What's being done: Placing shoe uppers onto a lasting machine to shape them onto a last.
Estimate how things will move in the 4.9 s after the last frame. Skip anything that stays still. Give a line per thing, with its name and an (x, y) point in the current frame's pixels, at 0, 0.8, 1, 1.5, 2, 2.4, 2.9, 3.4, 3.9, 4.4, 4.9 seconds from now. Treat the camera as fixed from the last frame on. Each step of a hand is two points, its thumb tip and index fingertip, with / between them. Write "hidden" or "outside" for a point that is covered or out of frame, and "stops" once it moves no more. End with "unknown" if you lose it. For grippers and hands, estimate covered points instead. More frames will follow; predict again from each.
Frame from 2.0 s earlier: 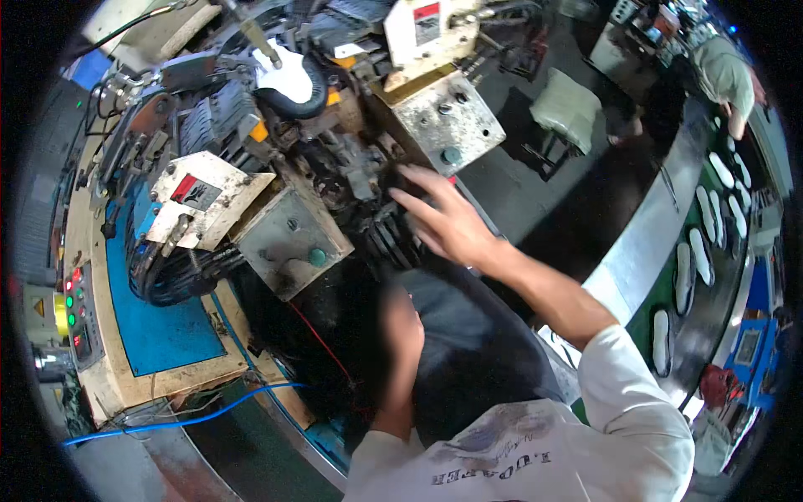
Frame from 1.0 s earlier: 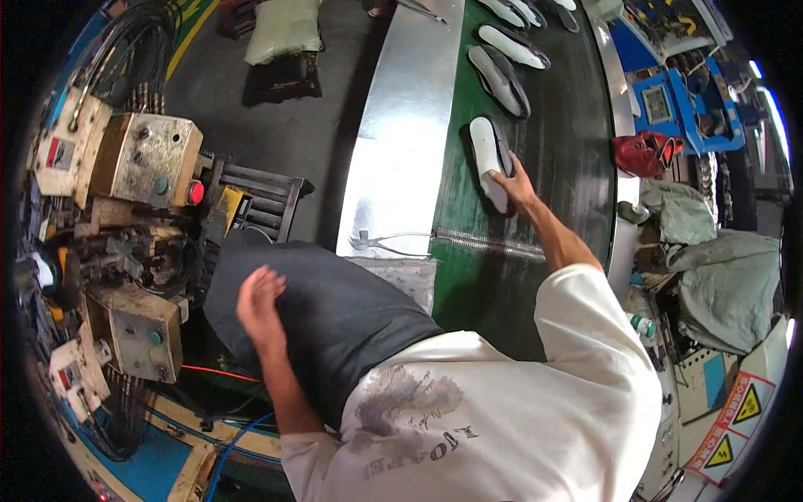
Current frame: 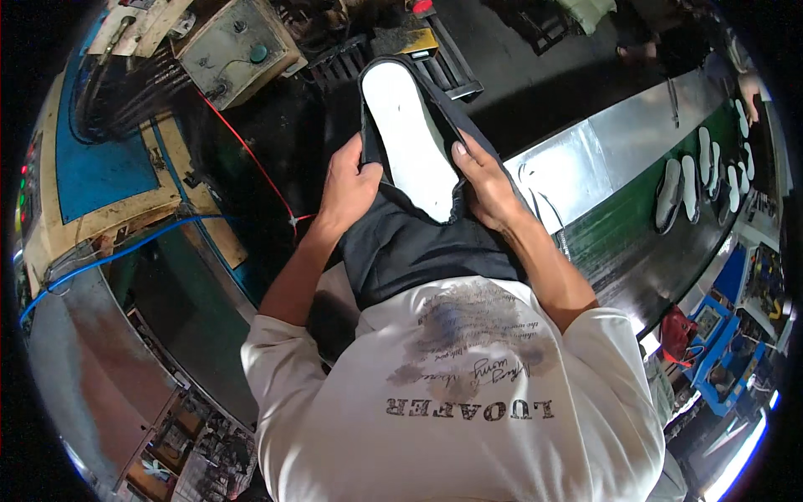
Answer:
black shoe on last with white insole: (409, 141) (433, 142) (429, 148) (430, 158) (424, 149) (439, 155) (452, 161) (406, 141) (395, 101) (428, 93) (433, 98)
left hand: (373, 162)/(385, 140) (411, 185)/(408, 133) (402, 210)/(401, 140) (409, 112)/(395, 83) (390, 112)/(388, 86) (409, 112)/(402, 87) (423, 118)/(414, 91) (375, 167)/(361, 82) (404, 158)/(387, 121) (406, 128)/(398, 108) (377, 62)/(378, 57)
right hand: (450, 145)/(438, 130) (467, 157)/(453, 140) (465, 164)/(452, 145) (414, 141)/(428, 79) (457, 121)/(442, 73) (415, 135)/(417, 75) (436, 120)/(430, 82) (440, 225)/(464, 141) (443, 147)/(447, 102) (456, 186)/(426, 141) (468, 191)/(441, 158)

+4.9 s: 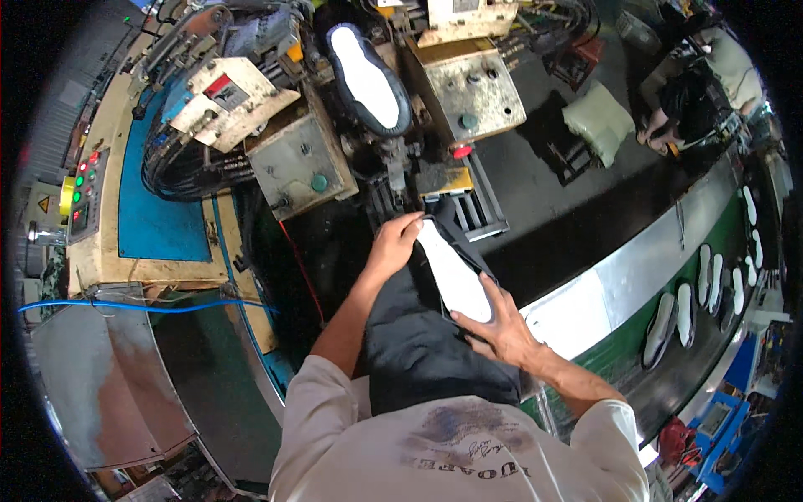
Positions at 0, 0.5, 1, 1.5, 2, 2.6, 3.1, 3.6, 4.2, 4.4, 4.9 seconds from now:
black shoe on last with white insole: (366, 78) (359, 99) (325, 292) (364, 313) (379, 305) (379, 279) (374, 239) (424, 252) (430, 282) (429, 281) (441, 277)
black shoe on last with white insole: (454, 270) (438, 91) (344, 51) (335, 64) (328, 31) (319, 3) hidden hidden hidden hidden hidden
left hand: (415, 218)/(416, 212) (336, 69)/(351, 73) (264, 283)/(324, 258) (315, 300)/(366, 288) (333, 275)/(381, 267) (338, 238)/(379, 237) (336, 220)/(370, 212) (414, 270)/(411, 244) (418, 340)/(428, 285) (432, 341)/(419, 285) (453, 349)/(426, 288)
right hand: (474, 340)/(455, 316) (467, 206)/(445, 156) (368, 126)/(354, 87) (363, 129)/(341, 93) (336, 92)/(322, 58) (323, 49)/(307, 21) (400, 199)/(407, 168) (453, 273)/(443, 260) (458, 276)/(468, 237) (448, 276)/(468, 233) (443, 289)/(477, 236)

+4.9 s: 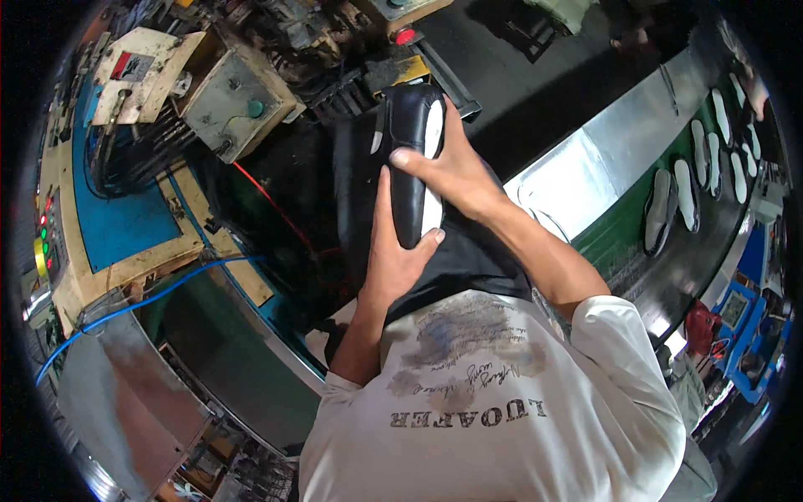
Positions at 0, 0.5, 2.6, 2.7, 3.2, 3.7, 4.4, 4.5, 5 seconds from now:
black shoe on last with white insole: (413, 166) (392, 178) (347, 170) (337, 184) (370, 218) (269, 273) (155, 303) (155, 303) hidden
left hand: (435, 234)/(385, 169) (427, 237)/(370, 177) (376, 191)/(341, 132) (378, 209)/(345, 147) (425, 278)/(392, 228) (316, 270)/(297, 252) (198, 160)/(208, 155) (200, 66)/(216, 64) outside
right hand: (396, 157)/(432, 99) (386, 183)/(421, 118) (396, 201)/(408, 130) (404, 199)/(410, 134) (427, 168)/(367, 146) (371, 134)/(365, 133) (406, 154)/(395, 157) (408, 154)/(396, 157) (389, 36)/(368, 27)

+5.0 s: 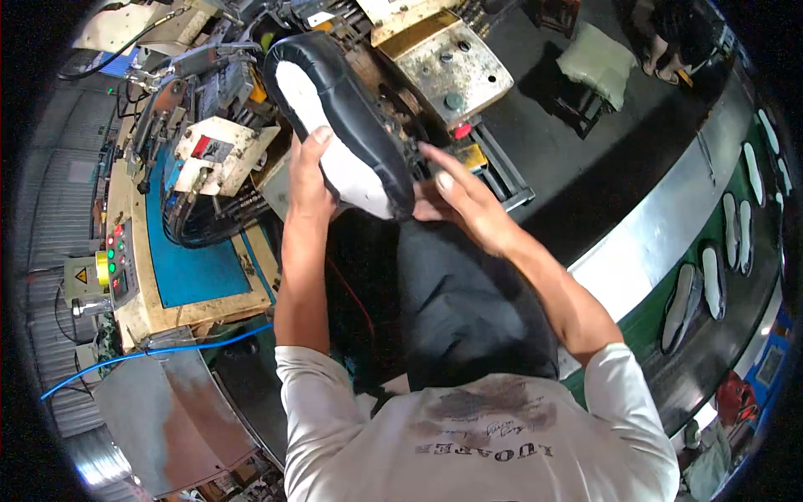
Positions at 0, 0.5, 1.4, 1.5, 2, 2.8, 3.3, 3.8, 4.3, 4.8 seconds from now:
black shoe on last with white insole: (339, 128) (437, 199) (440, 289) (445, 289) (444, 282) (425, 307) (397, 343) (475, 305) (422, 306) (295, 373)
metal lasting pliers: hidden hidden (581, 298) (589, 292) (491, 315) (505, 285) (533, 268) (522, 261) (563, 255) (599, 249)
left hand: (325, 130)/(336, 103) (398, 229)/(411, 171) (459, 309)/(427, 270) (466, 319)/(434, 274) (474, 319)/(436, 278) (460, 335)/(433, 282) (426, 285)/(410, 238) (489, 312)/(462, 257) (451, 327)/(426, 277) (318, 372)/(288, 363)
right hand: (441, 181)/(423, 157) (478, 188)/(436, 177) (578, 311)/(593, 297) (585, 305)/(596, 293) (485, 327)/(493, 319) (499, 311)/(498, 295) (529, 305)/(531, 296) (540, 281)/(544, 267) (558, 286)/(563, 276) (588, 265)/(591, 266)

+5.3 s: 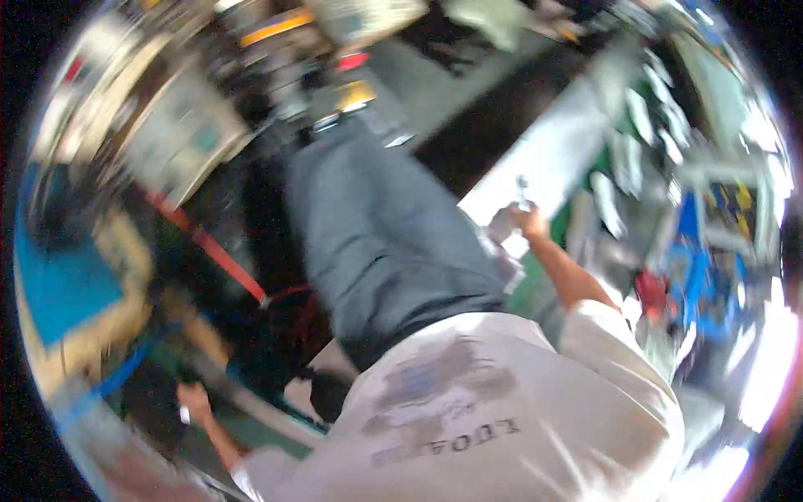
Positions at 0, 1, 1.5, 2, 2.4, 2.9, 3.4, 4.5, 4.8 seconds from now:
black shoe on last with white insole: (578, 226) (580, 199) (437, 202) (419, 230) (432, 228) (424, 235) (434, 224) (437, 210) (433, 195)
left hand: (194, 376)/(184, 370) (512, 207)/(502, 167) (420, 246)/(407, 201) (387, 164)/(384, 138) (411, 174)/(398, 145) (398, 189)/(394, 149) (412, 159)/(399, 138) (434, 243)/(406, 202) (438, 245)/(419, 205)
right hand: (514, 213)/(527, 206) (574, 213)/(566, 198) (466, 217)/(452, 195) (461, 256)/(448, 205) (405, 211)/(413, 144) (434, 194)/(412, 131) (407, 187)/(412, 135) (468, 241)/(466, 201) (460, 281)/(439, 234)

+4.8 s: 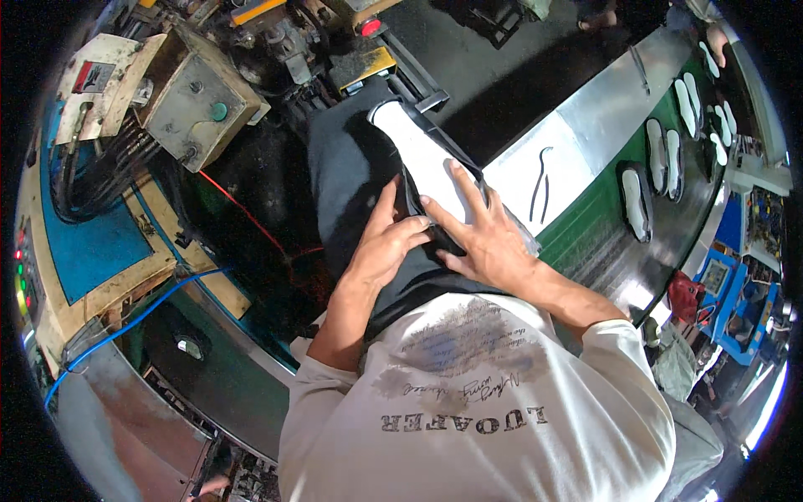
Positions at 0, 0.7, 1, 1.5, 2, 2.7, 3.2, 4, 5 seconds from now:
black shoe on last with white insole: (424, 163) (431, 144) outside outside outside outside outside outside outside
left hand: (423, 215)/(411, 174) (348, 103)/(352, 90) (342, 88)/(317, 77) (320, 126)/(305, 116) (318, 124)/(310, 117) (315, 122)/(311, 116) (323, 119)/(317, 114) (316, 120)/(312, 114) (325, 115)/(324, 110)
right hand: (449, 254)/(424, 203) (466, 228)/(439, 188) (327, 42)/outside (240, 12)/outside (298, 42)/outside (294, 54)/(293, 37) (212, 33)/outside outside (555, 168)/(562, 149)

